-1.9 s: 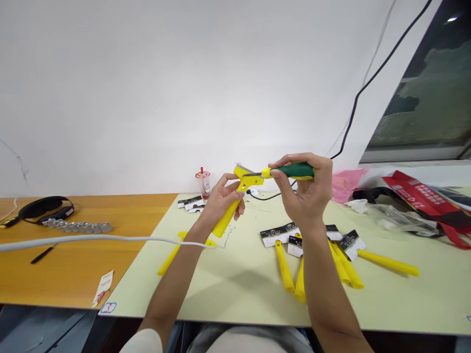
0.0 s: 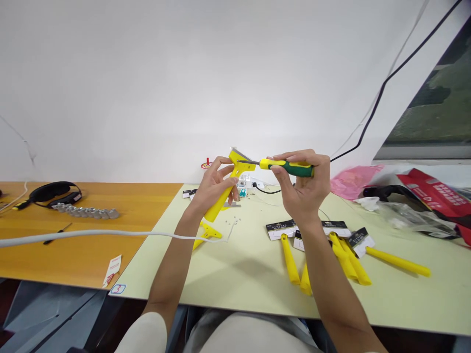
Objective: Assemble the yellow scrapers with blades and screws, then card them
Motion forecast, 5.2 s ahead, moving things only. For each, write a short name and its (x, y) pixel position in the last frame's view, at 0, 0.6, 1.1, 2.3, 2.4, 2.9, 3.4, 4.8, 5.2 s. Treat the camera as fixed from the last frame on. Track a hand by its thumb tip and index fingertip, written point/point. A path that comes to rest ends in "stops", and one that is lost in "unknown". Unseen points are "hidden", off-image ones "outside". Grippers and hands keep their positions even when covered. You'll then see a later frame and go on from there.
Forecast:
yellow scraper with blade: (230, 181) (229, 180) (232, 180) (205, 166) (206, 166) (214, 170) (217, 171) (232, 186) (232, 187)
green and yellow screwdriver: (278, 166) (271, 166) (272, 169) (245, 190) (242, 194) (236, 205) (237, 203) (268, 170) (269, 171)
left hand: (244, 178)/(233, 168) (243, 175)/(232, 166) (243, 181)/(236, 170) (208, 167)/(203, 155) (207, 168)/(203, 154) (216, 172)/(214, 157) (220, 171)/(216, 159) (239, 181)/(237, 177) (239, 181)/(237, 176)
right hand: (274, 171)/(289, 161) (264, 166)/(284, 164) (271, 159)/(291, 176) (236, 189)/(245, 191) (234, 195)/(241, 195) (232, 207)/(235, 204) (232, 204)/(236, 203) (262, 167)/(270, 171) (263, 167)/(271, 171)

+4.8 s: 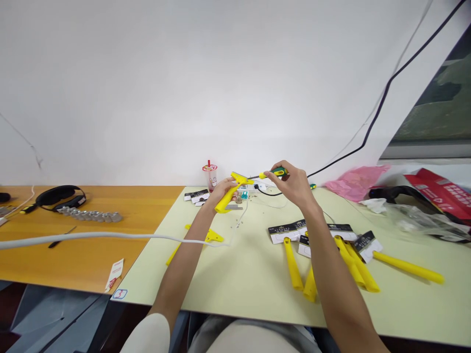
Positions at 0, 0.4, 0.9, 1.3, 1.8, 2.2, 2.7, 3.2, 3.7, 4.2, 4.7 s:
left hand: (240, 184)/(238, 180) (240, 185)/(238, 179) (239, 185)/(237, 180) (239, 185)/(237, 179) (240, 185)/(239, 179) (239, 186)/(239, 178) (239, 185)/(237, 178) (240, 185)/(237, 178) (242, 186)/(237, 178) (240, 181)/(234, 172) (241, 181)/(235, 170)
right hand: (263, 171)/(272, 173) (264, 171)/(272, 174) (264, 171)/(273, 174) (265, 171)/(273, 175) (264, 171)/(273, 175) (265, 171)/(274, 175) (264, 172)/(273, 176) (263, 172)/(273, 176) (268, 177)/(275, 174) (270, 167)/(274, 166) (274, 164)/(279, 162)

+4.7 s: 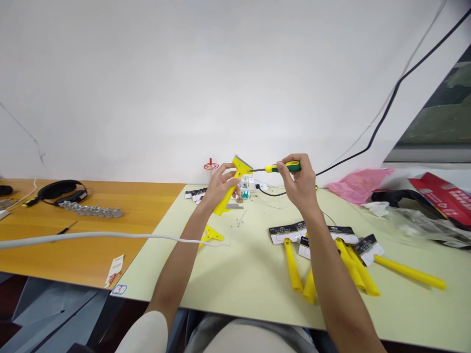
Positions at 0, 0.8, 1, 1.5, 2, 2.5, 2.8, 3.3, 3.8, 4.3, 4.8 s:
yellow scraper with blade: (233, 182) (231, 179) (230, 179) (226, 179) (221, 181) (222, 180) (223, 180) (224, 179) (227, 180) (227, 181) (226, 186)
green and yellow screwdriver: (277, 168) (274, 168) (274, 167) (274, 168) (290, 172) (285, 168) (286, 168) (284, 167) (287, 169) (287, 170) (293, 176)
left hand: (244, 180)/(237, 169) (240, 176)/(233, 166) (240, 175)/(232, 166) (237, 174)/(229, 162) (234, 179)/(225, 163) (235, 176)/(226, 163) (237, 177)/(226, 163) (237, 176)/(228, 164) (239, 177)/(230, 165) (240, 177)/(230, 166) (241, 181)/(231, 169)
right hand: (278, 164)/(283, 162) (272, 169)/(280, 162) (270, 172)/(280, 162) (270, 175)/(281, 163) (284, 180)/(310, 165) (281, 175)/(300, 161) (284, 171)/(300, 160) (283, 172)/(298, 159) (283, 171)/(300, 160) (282, 173)/(299, 165) (284, 182)/(307, 175)

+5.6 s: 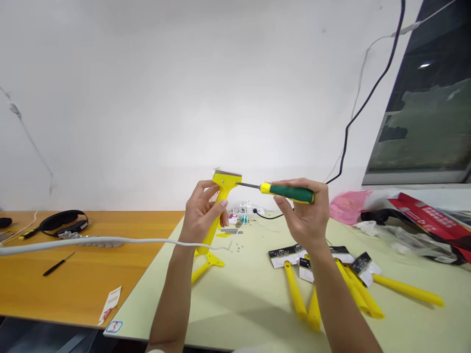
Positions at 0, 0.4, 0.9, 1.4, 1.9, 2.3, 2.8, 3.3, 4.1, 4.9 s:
yellow scraper with blade: (219, 204) (218, 207) (220, 205) (221, 205) (221, 202) (220, 201) (219, 201) (218, 199) (202, 190) (244, 206)
green and yellow screwdriver: (278, 190) (280, 195) (278, 192) (275, 196) (272, 193) (267, 194) (265, 194) (262, 194) (304, 169) (289, 188)
left hand: (230, 199)/(221, 190) (230, 202)/(222, 192) (233, 200)/(225, 191) (231, 205)/(226, 190) (231, 202)/(226, 188) (229, 200)/(224, 189) (228, 202)/(223, 190) (225, 200)/(222, 188) (208, 190)/(197, 178) (244, 201)/(245, 198)
right hand: (276, 199)/(291, 186) (277, 198)/(289, 192) (280, 198)/(289, 189) (279, 191)/(284, 201) (274, 192)/(281, 199) (268, 186)/(278, 206) (267, 186)/(275, 206) (265, 186)/(271, 208) (299, 176)/(299, 174) (261, 192)/(281, 200)

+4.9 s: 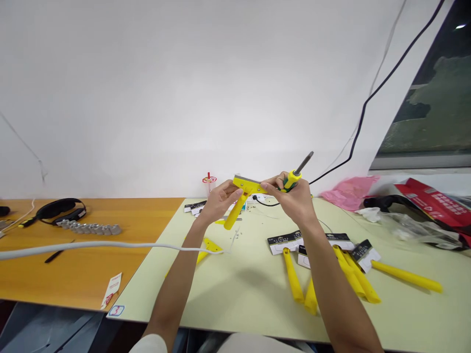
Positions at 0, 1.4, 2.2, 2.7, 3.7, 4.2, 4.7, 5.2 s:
yellow scraper with blade: (242, 196) (265, 175) (270, 166) (263, 175) (251, 185) (241, 200) (230, 199) (235, 211)
green and yellow screwdriver: (294, 176) (342, 174) (360, 187) (339, 172) (313, 180) (306, 181) (300, 199) (289, 198)
black and white packaging card: (199, 205) (205, 198) (234, 182) (245, 189) (257, 192) (251, 193) (232, 191) (236, 202)
left hand: (242, 190)/(243, 186) (195, 199)/(197, 197) (223, 189)/(222, 193) (228, 189)/(223, 191) (251, 184)/(249, 198) (246, 187)/(241, 205) (239, 194)/(227, 215) (247, 215)/(235, 225)
right hand: (261, 181)/(283, 190) (293, 165)/(313, 184) (307, 164)/(322, 188) (290, 167)/(309, 185) (271, 172)/(290, 190) (270, 174)/(289, 192) (261, 193)/(281, 204) (256, 193)/(276, 204)

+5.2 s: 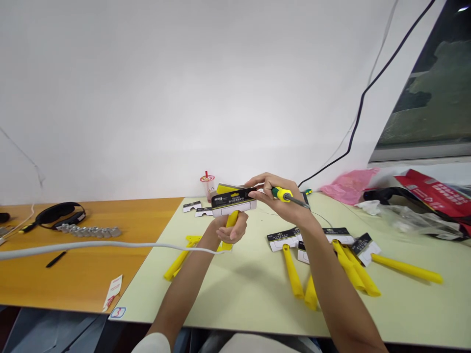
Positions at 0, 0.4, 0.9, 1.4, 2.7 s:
yellow scraper with blade: (233, 210) (242, 203) (242, 193) (235, 196) (260, 231)
green and yellow screwdriver: (286, 196) (294, 187) (286, 186) (309, 189) (282, 193)
black and white packaging card: (233, 201) (244, 186) (247, 179) (235, 179) (269, 207)
left hand: (245, 214)/(233, 224) (245, 192)/(250, 202) (255, 194)/(244, 193) (233, 190)/(251, 203) (269, 207)/(264, 206)
right hand: (252, 193)/(273, 202) (259, 179)/(281, 194) (255, 177)/(277, 194) (266, 179)/(291, 194) (269, 205)/(278, 202)

